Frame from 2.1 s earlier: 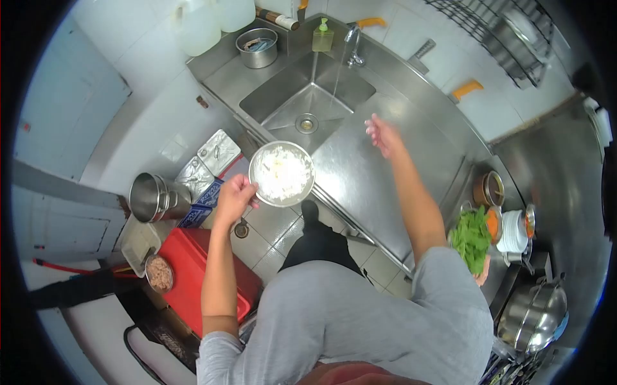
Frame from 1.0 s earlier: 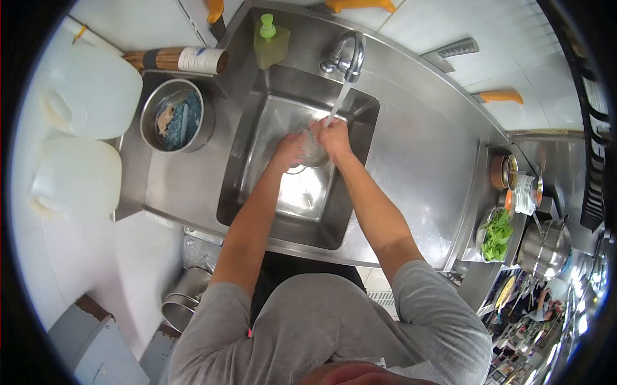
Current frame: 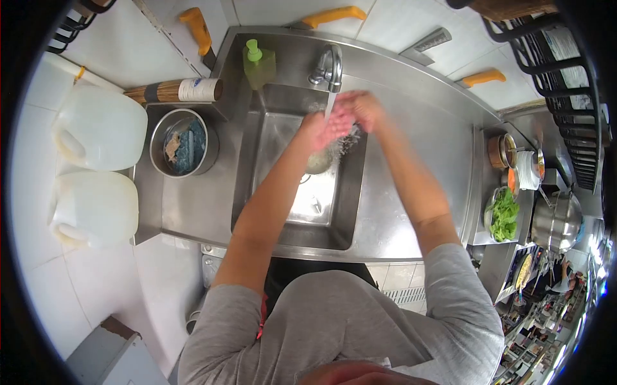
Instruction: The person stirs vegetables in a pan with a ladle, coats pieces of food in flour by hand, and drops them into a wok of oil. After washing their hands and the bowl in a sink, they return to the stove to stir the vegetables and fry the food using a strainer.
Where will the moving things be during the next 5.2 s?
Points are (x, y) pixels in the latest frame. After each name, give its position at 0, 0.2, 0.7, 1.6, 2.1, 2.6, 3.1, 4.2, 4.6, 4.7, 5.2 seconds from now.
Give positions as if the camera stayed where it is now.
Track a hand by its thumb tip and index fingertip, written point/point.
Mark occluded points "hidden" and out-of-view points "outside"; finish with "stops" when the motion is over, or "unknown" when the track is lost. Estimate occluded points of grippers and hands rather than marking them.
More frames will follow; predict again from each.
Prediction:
chrome faucet: (328, 69) (328, 69) (328, 69) (424, 159) hidden hidden hidden hidden hidden hidden hidden
left hand: (335, 109)/(344, 112) (320, 122)/(325, 124) (330, 124)/(333, 126) (451, 272)/(443, 276) (455, 327)/(457, 321) (461, 357)/(456, 356) (470, 336)/(471, 333) (482, 345)/(480, 343) (493, 336)/(490, 334) (497, 336)/(493, 334) (514, 336)/(510, 339)
right hand: (338, 103)/(336, 101) (321, 134)/(322, 132) (338, 71)/(336, 68) (442, 261)/(435, 261) (418, 355)/(419, 351) (468, 353)/(463, 350) (429, 356)/(426, 356) (482, 350)/(480, 349) (456, 353)/(453, 352) (468, 353)/(466, 350) (511, 338)/(512, 337)

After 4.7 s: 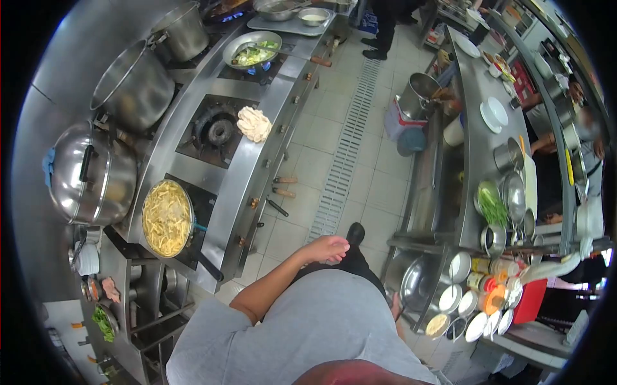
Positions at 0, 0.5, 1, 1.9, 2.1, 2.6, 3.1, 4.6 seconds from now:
long steel ladle with wooden handle: hidden (286, 49) (286, 49) (284, 31) (287, 18) (288, 23) (287, 22) (295, 13)
chopped green vegetables: (254, 53) (254, 53) (254, 53) (254, 53) (254, 53) (254, 53) (259, 50) (264, 44)
left hand: (346, 246)/(347, 245) (408, 138)/(420, 153) (368, 115)/(361, 121) (342, 190)/(347, 197) (351, 192)/(354, 201) (342, 194)/(347, 202) (341, 195)/(347, 203) (331, 194)/(336, 202)
right hand: (387, 296)/(381, 295) (403, 164)/(407, 152) (385, 104)/(387, 95) (316, 44)/(311, 37) (317, 31)/(314, 28) (315, 32)/(312, 29) (314, 31)/(312, 30) (323, 14)/(317, 21)

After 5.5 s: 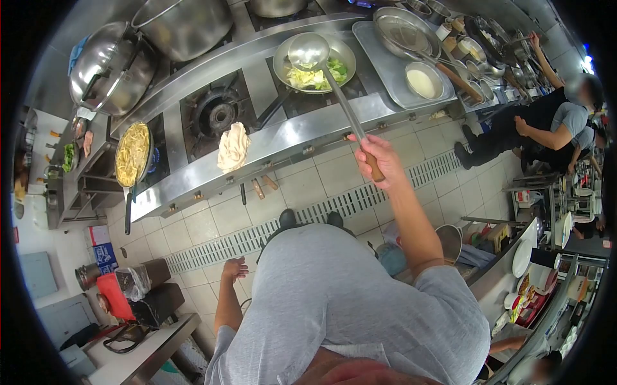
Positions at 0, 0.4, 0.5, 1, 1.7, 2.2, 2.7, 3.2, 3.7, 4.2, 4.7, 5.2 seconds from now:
long steel ladle with wooden handle: (339, 98) (336, 102) (336, 102) (342, 98) (334, 103) (323, 129) (326, 162) (341, 157) (363, 165) (378, 168) (379, 170) (375, 168)
small pale green cabbage piece: hidden hidden hidden hidden hidden hidden (298, 127) (292, 133) (292, 133) (293, 130) (283, 136) (276, 137)
left hand: (243, 256)/(245, 262) (243, 256)/(245, 263) (243, 257)/(245, 263) (244, 254)/(245, 261) (245, 255)/(247, 261) (245, 258)/(248, 263) (244, 254)/(246, 260) (247, 227)/(244, 228) (284, 137)/(284, 133) (291, 135)/(286, 134) (279, 139)/(279, 142) (272, 142)/(267, 135)
right hand: (365, 139)/(352, 138) (361, 141)/(350, 140) (361, 141)/(350, 140) (370, 141)/(358, 139) (367, 146)/(353, 144) (373, 178)/(354, 174) (357, 217)/(352, 211) (364, 222)/(361, 209) (381, 236)/(378, 222) (393, 234)/(389, 222) stops

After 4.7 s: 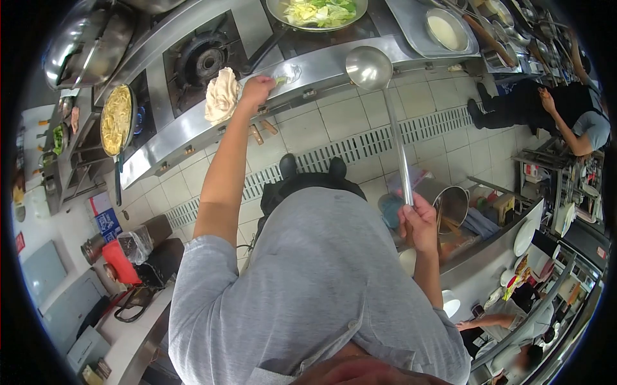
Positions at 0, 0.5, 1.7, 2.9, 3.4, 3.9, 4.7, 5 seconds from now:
long steel ladle with wooden handle: (393, 125) (388, 123) (381, 120) (390, 132) (384, 130) (385, 133) (389, 118) (363, 93)
small pale green cabbage piece: (280, 80) (270, 81) (260, 84) (257, 91) (260, 91) (262, 89) (231, 138) (196, 182)
left hand: (274, 83)/(274, 86) (265, 87)/(260, 80) (252, 81)/(249, 82) (257, 99)/(247, 92) (257, 100)/(251, 91) (258, 95)/(253, 93) (225, 152)/(223, 148) (195, 192)/(191, 189)
right hand: (406, 206)/(401, 191) (403, 205)/(399, 188) (401, 205)/(395, 189) (407, 227)/(395, 230) (396, 240)/(388, 240) (394, 241)/(385, 242) (399, 236)/(392, 239) (387, 227)/(383, 230)

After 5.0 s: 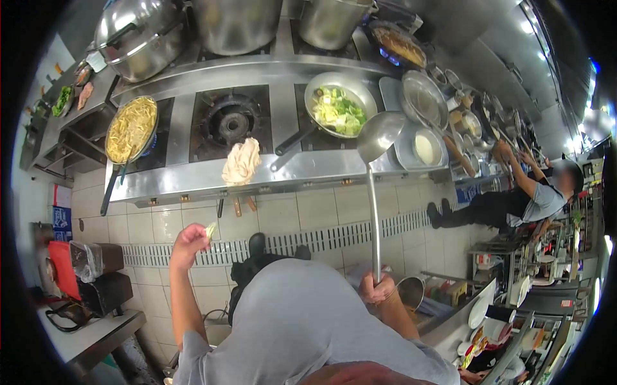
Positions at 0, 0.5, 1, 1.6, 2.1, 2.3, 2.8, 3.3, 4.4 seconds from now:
long steel ladle with wooden handle: (372, 196) (331, 188) (298, 174) (402, 145) (393, 138) (386, 134) (381, 134) stops
small pale green cabbage piece: (210, 231) (163, 252) hidden hidden hidden hidden hidden hidden hidden
left hand: (208, 240)/(205, 236) (165, 264)/(162, 261) (75, 301)/(81, 304) (204, 279)/(205, 280) (205, 251)/(206, 253) (223, 253)/(223, 255) (223, 260)/(223, 263) (219, 255)/(218, 258) (220, 250)/(220, 253)
right hand: (377, 292)/(373, 295) (357, 275)/(355, 278) (341, 273)/(341, 273) (377, 245)/(371, 248) (389, 196)/(390, 193) (384, 181)/(388, 180) (379, 176)/(383, 177) (374, 176)/(379, 180) (379, 167)/(376, 171)

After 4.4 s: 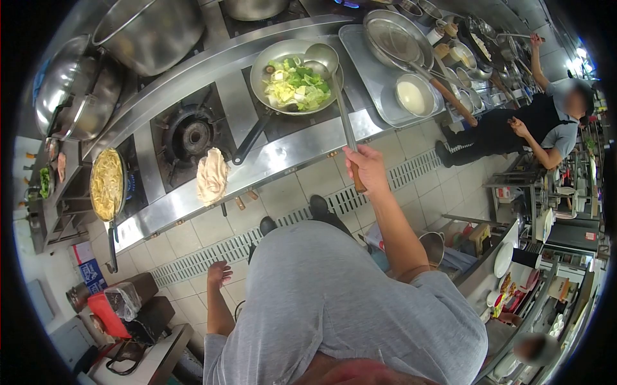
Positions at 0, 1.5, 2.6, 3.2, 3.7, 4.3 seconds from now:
long steel ladle with wooden handle: (341, 108) (339, 114) (395, 227) (401, 204) (373, 142) (344, 122)
left hand: (225, 260)/(227, 262) (226, 261)/(228, 264) (213, 240)/(212, 242) (224, 255)/(224, 259) (228, 259)/(230, 261) (235, 278)/(237, 280)
right hand: (348, 149)/(346, 154) (361, 166)/(349, 167) (384, 294)/(377, 284) (408, 276)/(397, 268) (383, 199)/(381, 200) (368, 170)/(376, 168)

